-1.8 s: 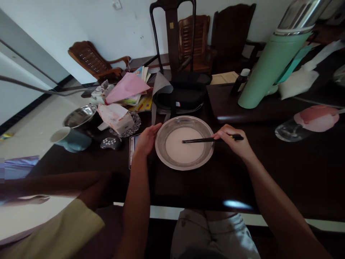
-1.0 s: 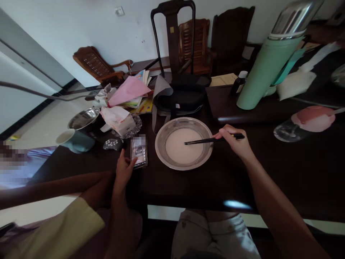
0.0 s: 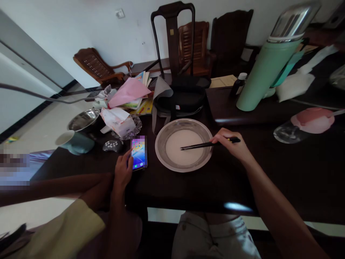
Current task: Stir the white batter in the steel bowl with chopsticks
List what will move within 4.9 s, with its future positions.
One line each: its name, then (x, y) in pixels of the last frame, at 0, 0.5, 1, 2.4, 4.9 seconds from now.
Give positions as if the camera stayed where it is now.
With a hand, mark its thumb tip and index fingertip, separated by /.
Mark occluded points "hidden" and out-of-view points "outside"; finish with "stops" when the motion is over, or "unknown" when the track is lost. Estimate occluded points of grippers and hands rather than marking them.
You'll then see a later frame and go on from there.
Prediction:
left hand: (132, 157)/(132, 151) (132, 163)/(130, 154) (140, 165)/(130, 153) (128, 155)/(128, 149) (163, 126)/(164, 129)

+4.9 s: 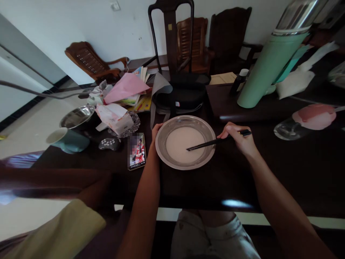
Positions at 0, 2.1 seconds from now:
pair of black chopsticks: (218, 141) (210, 142)
left hand: (163, 123)/(164, 126) (163, 120)/(169, 118)

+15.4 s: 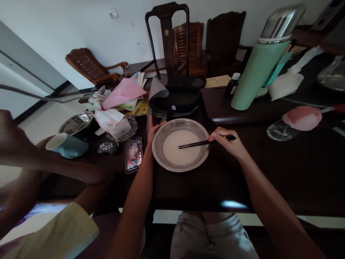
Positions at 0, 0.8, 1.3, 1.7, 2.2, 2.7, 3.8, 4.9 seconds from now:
left hand: (159, 125)/(154, 116) (158, 123)/(165, 119) stops

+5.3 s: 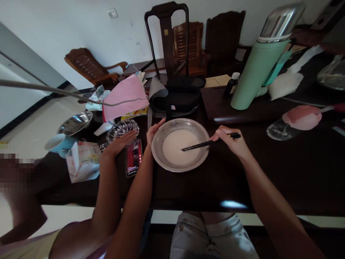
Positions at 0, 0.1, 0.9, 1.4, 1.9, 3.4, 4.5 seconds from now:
pair of black chopsticks: (211, 142) (205, 145) (204, 143) (212, 143) (203, 144) (205, 140) (205, 140)

